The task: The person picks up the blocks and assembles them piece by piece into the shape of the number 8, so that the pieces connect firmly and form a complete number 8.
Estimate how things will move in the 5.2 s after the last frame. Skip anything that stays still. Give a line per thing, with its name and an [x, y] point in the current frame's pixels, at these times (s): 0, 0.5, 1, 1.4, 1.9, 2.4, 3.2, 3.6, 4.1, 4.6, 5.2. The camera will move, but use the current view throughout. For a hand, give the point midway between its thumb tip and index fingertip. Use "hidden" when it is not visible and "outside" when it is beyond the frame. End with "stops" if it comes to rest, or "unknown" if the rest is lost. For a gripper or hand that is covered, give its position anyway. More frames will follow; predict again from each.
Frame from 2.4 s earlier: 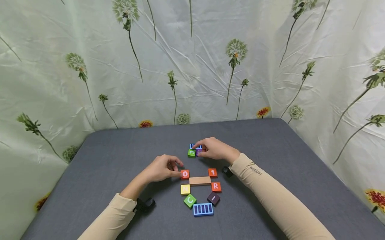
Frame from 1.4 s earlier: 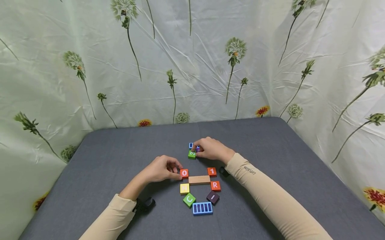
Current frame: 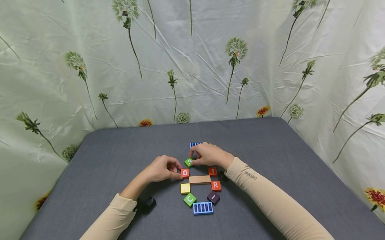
right hand: [189, 163] [187, 164] [188, 164] [188, 165] [188, 165] [188, 164] [199, 154] [200, 154] [202, 156] [191, 162] [187, 164]

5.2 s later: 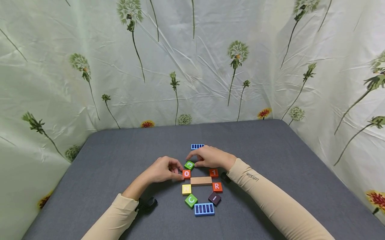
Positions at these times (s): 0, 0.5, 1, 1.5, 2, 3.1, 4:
purple number 8 block: hidden hidden hidden [203, 157] [203, 157] [207, 161] [208, 164]
right hand: [189, 165] [188, 165] [192, 161] [200, 156] [201, 157] [205, 161] [207, 164]

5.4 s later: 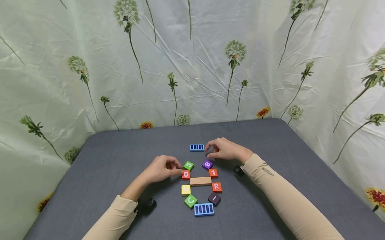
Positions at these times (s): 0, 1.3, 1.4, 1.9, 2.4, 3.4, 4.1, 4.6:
blue slotted rectangular block: [197, 147] [197, 147] [197, 147] [198, 147] [198, 152] [197, 159] [197, 159] hidden
left hand: [180, 172] [186, 165] stops
right hand: [205, 156] [199, 149] [199, 149] [199, 149] [199, 153] [198, 158] [198, 159] unknown

